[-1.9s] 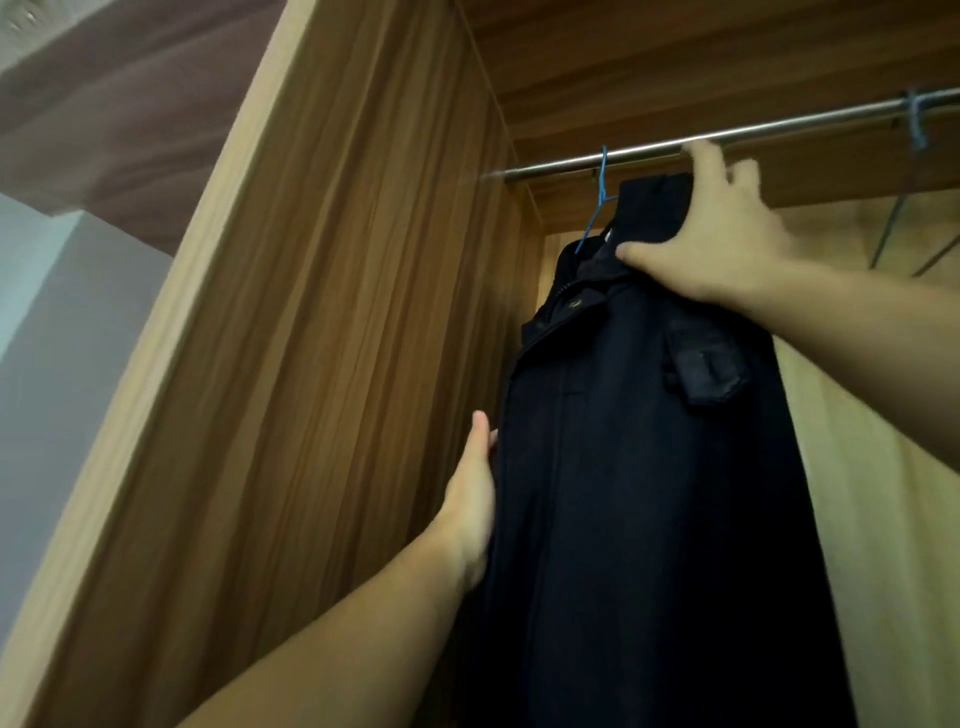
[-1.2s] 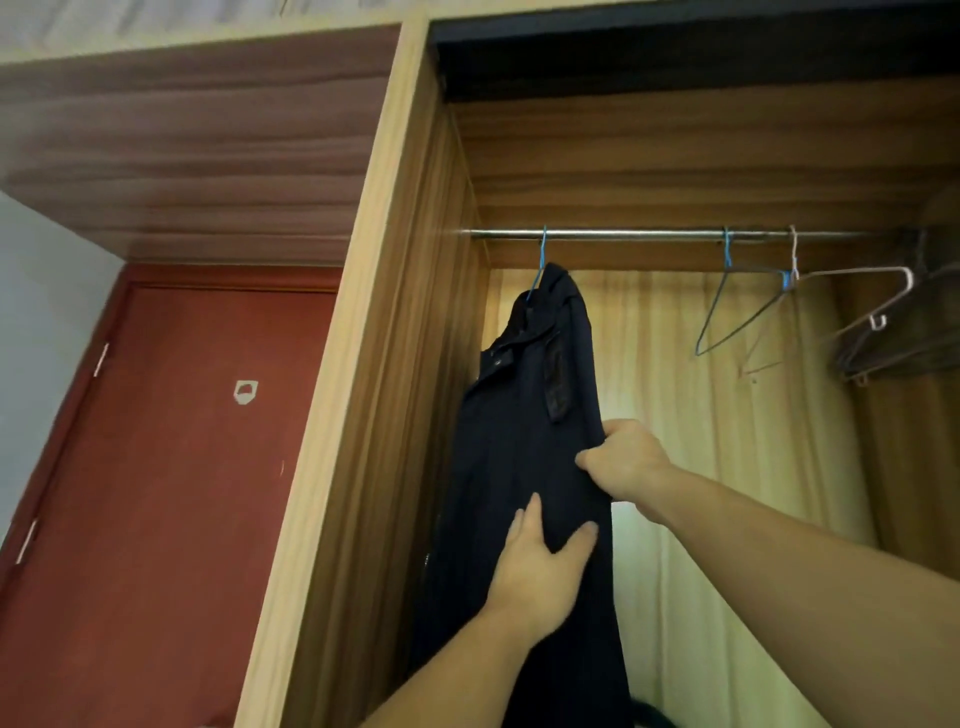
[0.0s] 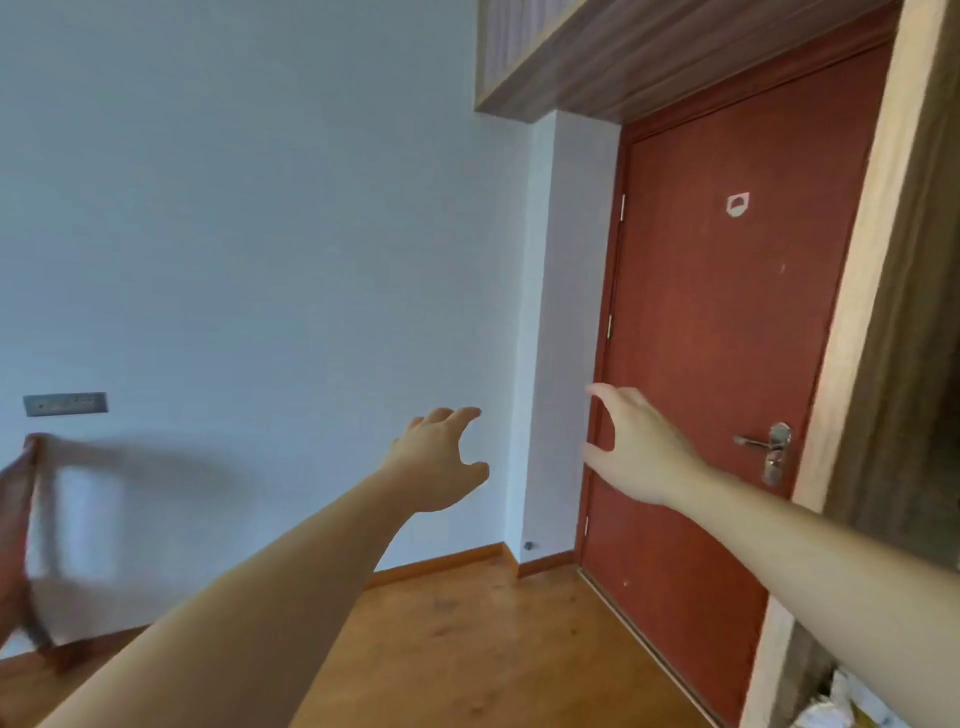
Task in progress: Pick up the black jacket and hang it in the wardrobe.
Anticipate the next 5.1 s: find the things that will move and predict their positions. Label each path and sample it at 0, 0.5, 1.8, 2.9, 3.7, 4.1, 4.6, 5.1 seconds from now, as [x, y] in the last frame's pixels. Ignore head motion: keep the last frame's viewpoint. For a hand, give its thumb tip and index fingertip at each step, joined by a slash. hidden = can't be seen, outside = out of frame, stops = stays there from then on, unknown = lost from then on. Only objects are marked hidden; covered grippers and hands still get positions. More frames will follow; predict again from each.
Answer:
left hand: [483, 459]/[478, 401] [129, 534]/[117, 476] unknown
right hand: [583, 437]/[589, 378] [276, 485]/[285, 438] outside unknown

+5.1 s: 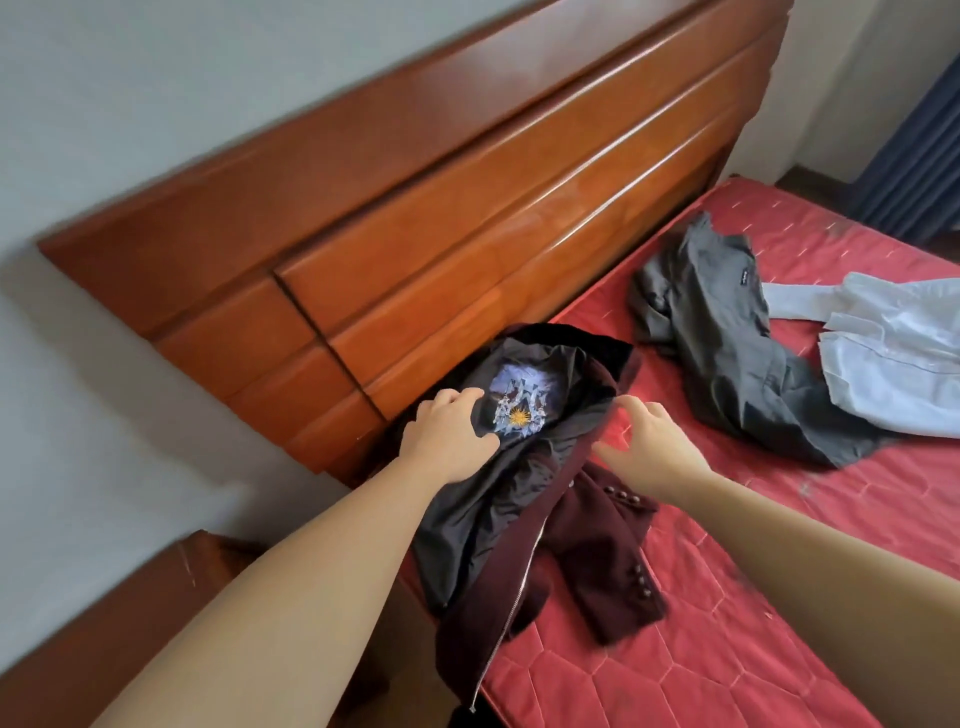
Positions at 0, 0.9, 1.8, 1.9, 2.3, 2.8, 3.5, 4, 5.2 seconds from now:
black and maroon jacket with printed lining: [525, 488] [509, 463] [660, 359] [704, 341] [864, 418] outside outside outside outside
left hand: [492, 429]/[480, 384] [455, 484]/[451, 471] [584, 338]/[577, 347] [614, 332]/[606, 315] outside outside outside outside outside
right hand: [592, 444]/[611, 400] [509, 485]/[522, 502] [807, 183]/[811, 170] [914, 96]/[889, 76] outside outside unknown

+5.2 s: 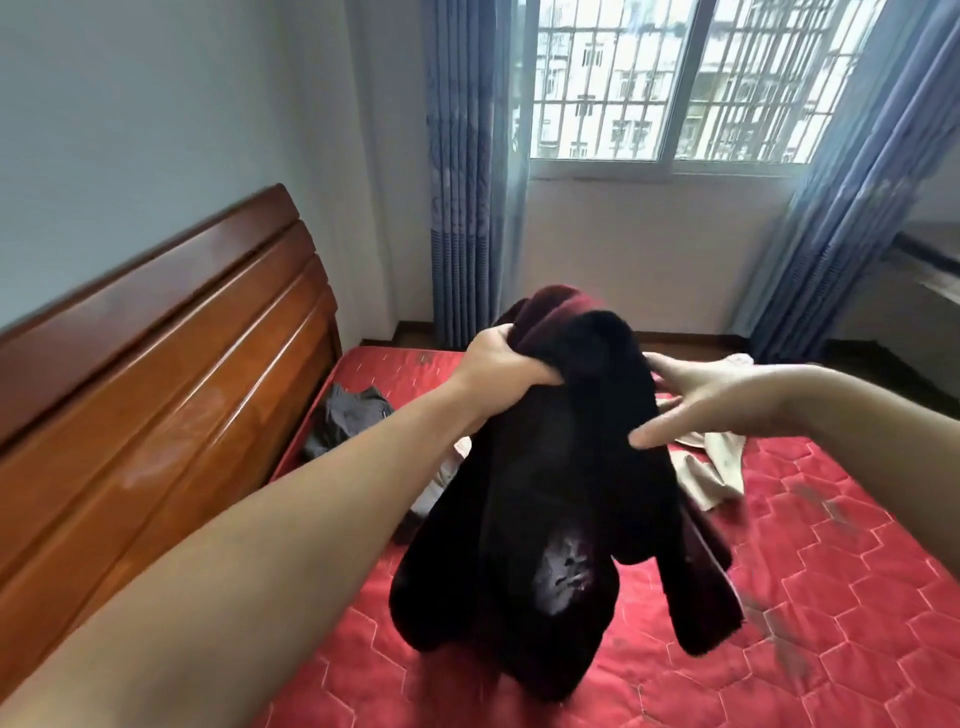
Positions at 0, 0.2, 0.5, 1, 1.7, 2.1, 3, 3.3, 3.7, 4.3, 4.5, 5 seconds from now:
black and maroon jacket with printed lining: [555, 488] [535, 516] [552, 525] [579, 490] [552, 497] [793, 625] hidden hidden hidden hidden hidden hidden
left hand: [565, 385]/[559, 358] [587, 410]/[597, 375] [556, 435]/[559, 370] [574, 407]/[555, 349] [678, 206]/[685, 208] outside/[929, 194] unknown
right hand: [629, 460]/[597, 368] [576, 414]/[558, 344] [577, 355]/[605, 350] [763, 269]/[741, 269] [733, 359]/[726, 366] outside unknown

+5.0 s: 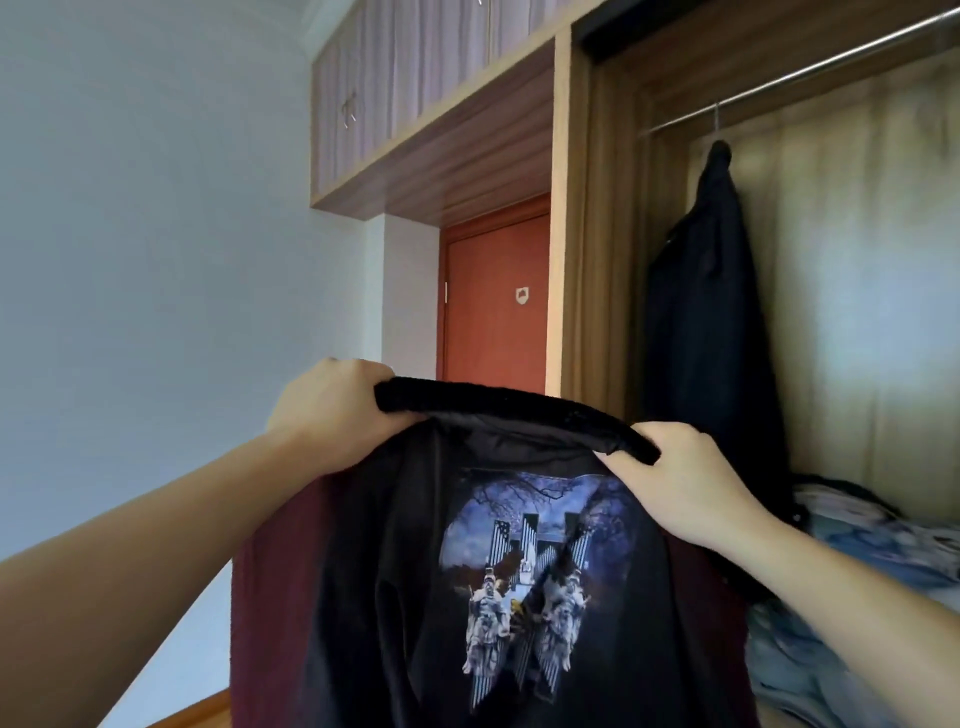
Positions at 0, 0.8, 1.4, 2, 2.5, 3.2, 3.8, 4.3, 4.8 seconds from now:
black and maroon jacket with printed lining: [495, 570] [633, 461] [771, 357] [839, 330] [867, 307] [873, 297] [836, 320] [811, 375] [835, 488]
blue wire hanger: hidden [935, 101] [935, 101] [935, 101] [935, 101] [905, 116] [903, 123] [923, 245] outside
left hand: [427, 404]/[380, 412] [580, 364]/[593, 363] [717, 263]/[723, 276] [815, 243]/[822, 251] [853, 233]/[843, 251] [853, 237]/[848, 251] [811, 251]/[809, 263] [808, 296]/[802, 309] [890, 330]/[900, 337]
right hand: [596, 439]/[624, 474] [767, 394]/[756, 414] [877, 305]/[882, 323] [886, 328]/[912, 324] [896, 91]/[950, 90] [900, 124]/[896, 141] [911, 149]/[906, 180] [862, 250]/[862, 260] outside

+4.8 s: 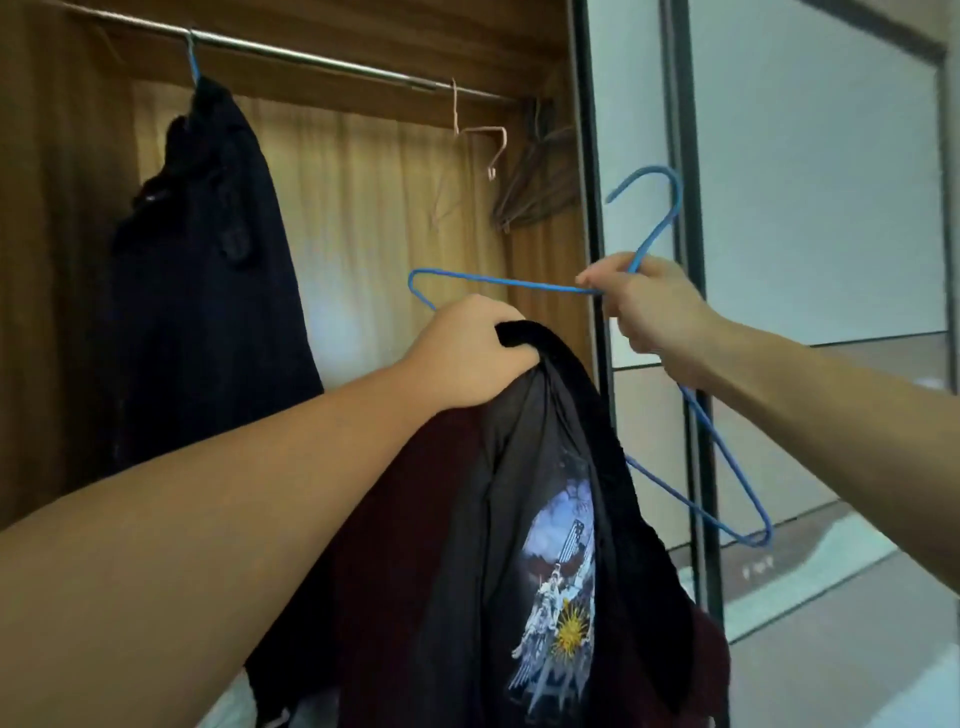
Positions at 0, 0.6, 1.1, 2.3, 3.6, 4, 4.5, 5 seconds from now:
black and maroon jacket with printed lining: [518, 548] outside hidden hidden hidden hidden hidden hidden
blue wire hanger: [630, 353] hidden hidden hidden hidden hidden hidden outside
left hand: [526, 346]/[528, 352] [941, 653]/[897, 628] unknown
right hand: [589, 279]/[578, 283] outside unknown

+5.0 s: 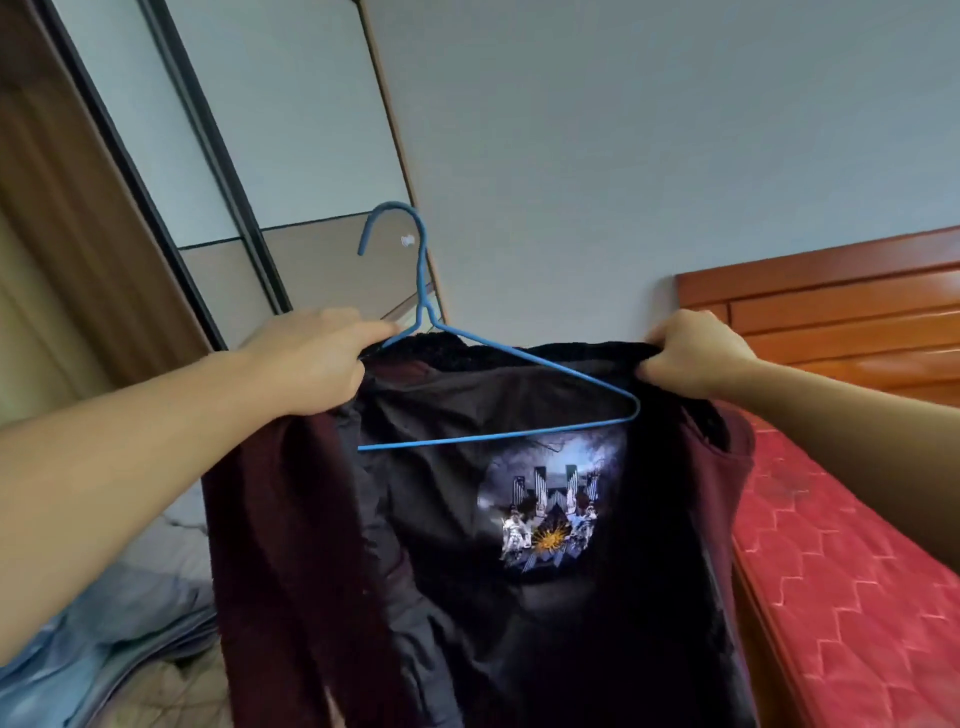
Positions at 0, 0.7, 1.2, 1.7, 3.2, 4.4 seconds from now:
black and maroon jacket with printed lining: [487, 540] [512, 531] [512, 550] [513, 566] [558, 566] [492, 588]
blue wire hanger: [435, 383] [504, 393] [523, 405] [528, 412] [573, 431] [483, 432]
left hand: [359, 350]/[408, 322] [422, 370]/[452, 332] [423, 384]/[448, 326] [350, 417]/[391, 363] [391, 393]/[397, 395] [503, 339]/[456, 387]
right hand: [647, 373]/[659, 378] [546, 374]/[521, 360] [456, 329]/[502, 354] [491, 339]/[541, 366] [531, 350]/[567, 376] [632, 457]/[665, 443]

